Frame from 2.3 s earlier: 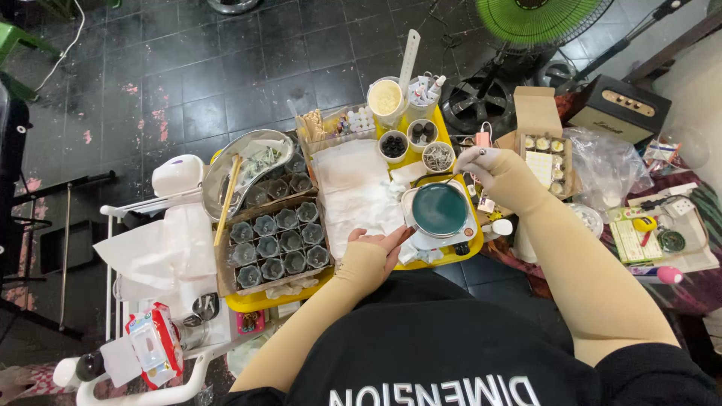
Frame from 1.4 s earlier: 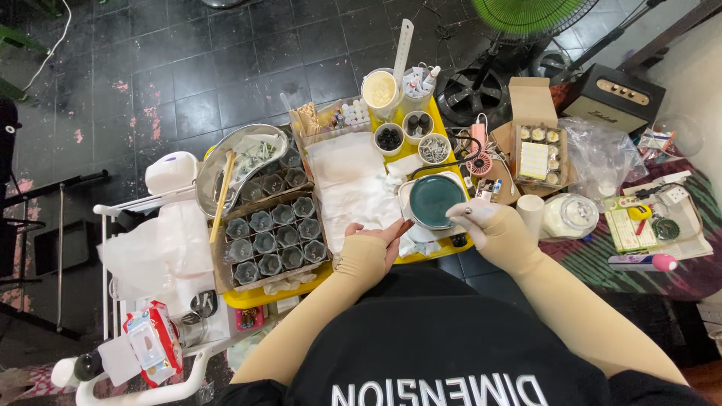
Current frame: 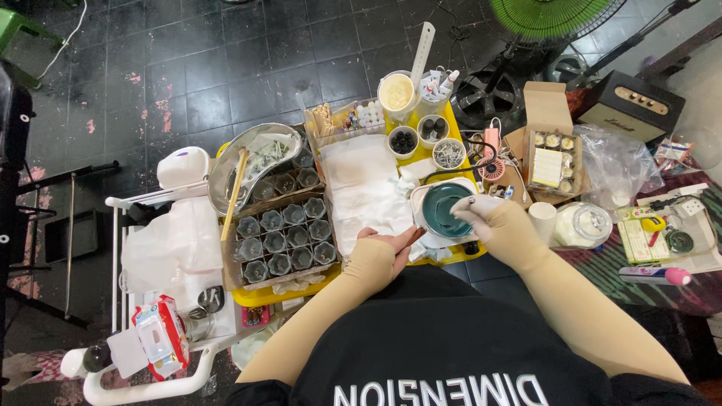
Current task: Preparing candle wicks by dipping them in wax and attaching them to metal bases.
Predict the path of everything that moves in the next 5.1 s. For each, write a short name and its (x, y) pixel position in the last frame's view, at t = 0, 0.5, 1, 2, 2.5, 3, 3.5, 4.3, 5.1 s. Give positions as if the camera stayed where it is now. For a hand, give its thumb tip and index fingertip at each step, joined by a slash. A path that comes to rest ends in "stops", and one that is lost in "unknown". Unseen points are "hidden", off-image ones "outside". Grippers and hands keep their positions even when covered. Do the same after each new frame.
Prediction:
thin metal stirring spoon: (453, 217) (454, 196) (439, 194) (462, 208) (468, 201) (450, 223) (469, 203) (458, 215) (464, 211)
right hand: (459, 216)/(455, 213) (465, 193)/(462, 189) (448, 192)/(444, 185) (483, 205)/(472, 204) (484, 201)/(476, 197) (460, 226)/(454, 222) (481, 205)/(475, 201) (470, 214)/(465, 211) (478, 211)/(472, 207)

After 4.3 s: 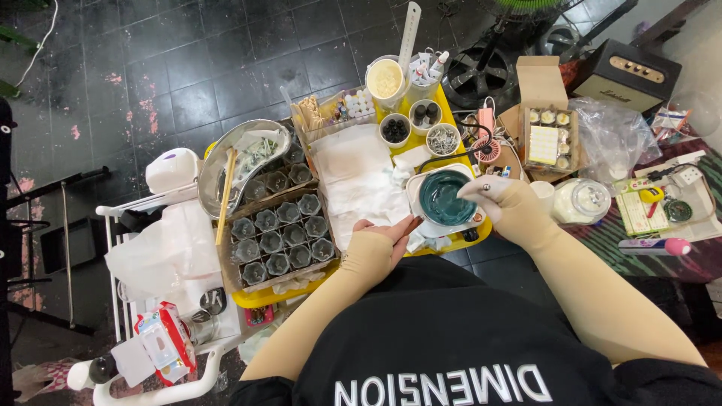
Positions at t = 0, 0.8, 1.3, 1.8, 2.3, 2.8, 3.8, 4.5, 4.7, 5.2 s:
thin metal stirring spoon: (455, 200) (461, 195) (438, 192) (429, 174) (469, 168) (481, 199) (421, 195) (473, 175) (473, 175) (434, 191)
right hand: (468, 198)/(462, 195) (475, 194)/(469, 191) (450, 188)/(444, 187) (430, 157)/(428, 160) (481, 156)/(480, 158) (499, 196)/(494, 191) (417, 189)/(418, 186) (477, 163)/(477, 161) (483, 163)/(478, 160) (448, 190)/(439, 186)

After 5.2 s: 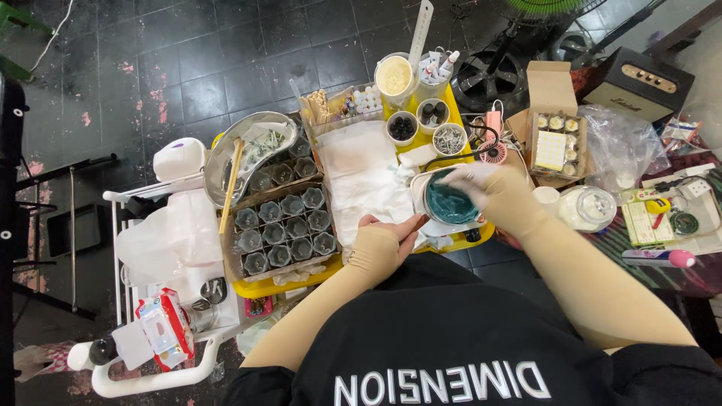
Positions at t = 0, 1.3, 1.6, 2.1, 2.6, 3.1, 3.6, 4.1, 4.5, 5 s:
thin metal stirring spoon: (439, 187) (471, 189) (468, 198) (476, 178) (479, 199) (480, 183) (457, 192) (440, 203) (469, 184) (437, 180)
right hand: (452, 187)/(444, 182) (489, 192)/(479, 183) (481, 199)/(478, 193) (496, 173)/(486, 167) (492, 202)/(488, 199) (496, 182)/(491, 175) (467, 195)/(463, 191) (448, 210)/(444, 202) (480, 187)/(478, 181) (443, 183)/(438, 175)

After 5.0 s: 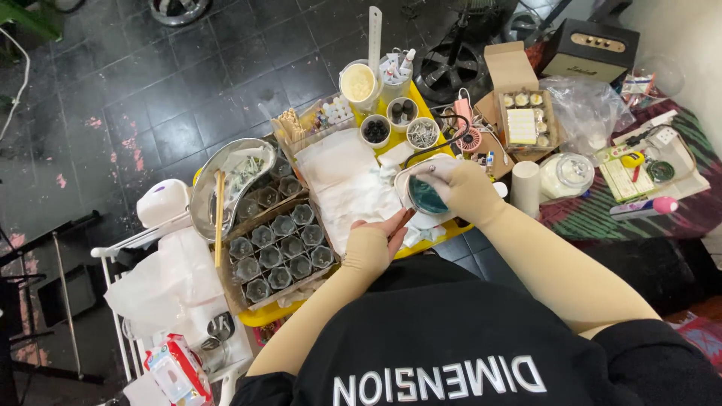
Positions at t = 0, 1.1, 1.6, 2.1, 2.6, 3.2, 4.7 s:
thin metal stirring spoon: (414, 178) (415, 155) (450, 158) (418, 162) (413, 189) (410, 166) (422, 204)
right hand: (420, 180)/(414, 174) (420, 145)/(417, 144) (446, 146)/(445, 141) (411, 153)/(409, 149) (423, 183)/(416, 183) (408, 161)/(408, 160) (427, 207)/(424, 202)

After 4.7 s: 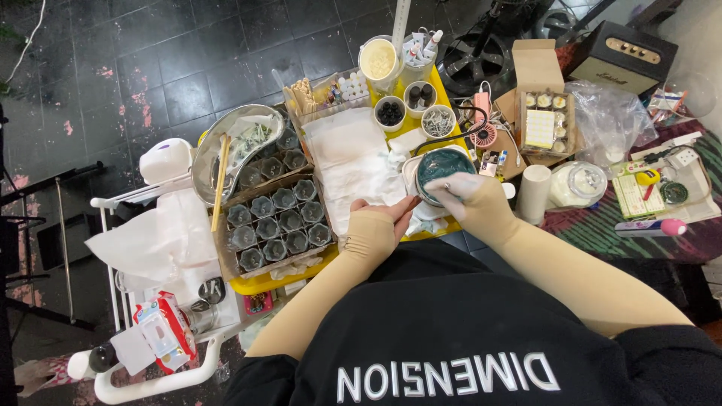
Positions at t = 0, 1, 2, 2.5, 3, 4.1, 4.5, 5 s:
thin metal stirring spoon: (429, 189) (450, 163) (449, 199) (450, 190) (443, 166) (414, 177) (457, 148) (436, 178)
right hand: (434, 193)/(431, 188) (463, 166)/(458, 159) (463, 203)/(454, 201) (462, 189)/(454, 188) (454, 164)/(447, 160) (417, 176)/(415, 171) (462, 127)/(452, 121) (444, 177)/(440, 174)

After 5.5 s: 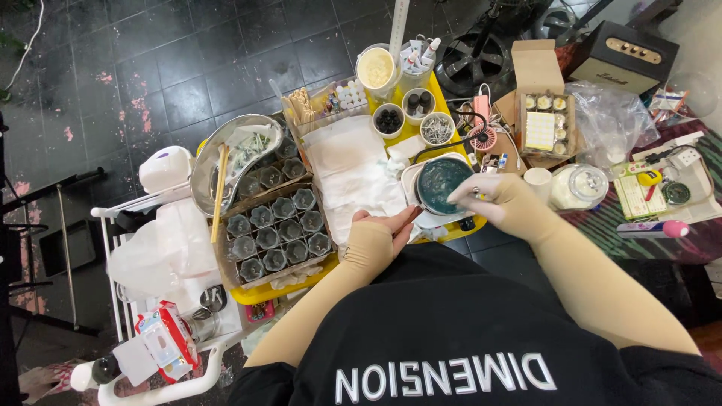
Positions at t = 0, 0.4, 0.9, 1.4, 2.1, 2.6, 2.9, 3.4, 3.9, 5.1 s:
thin metal stirring spoon: (448, 202) (475, 183) (472, 189) (461, 184) (444, 189) (445, 199) (450, 172) (433, 191) hidden (464, 155)
right hand: (462, 204)/(454, 203) (490, 179)/(482, 177) (489, 186)/(482, 183) (478, 183)/(470, 178) (460, 195)/(449, 184) (461, 203)/(450, 198) (473, 173)/(463, 166) (446, 194)/(436, 189) (432, 212)/(421, 204) (480, 148)/(469, 139)

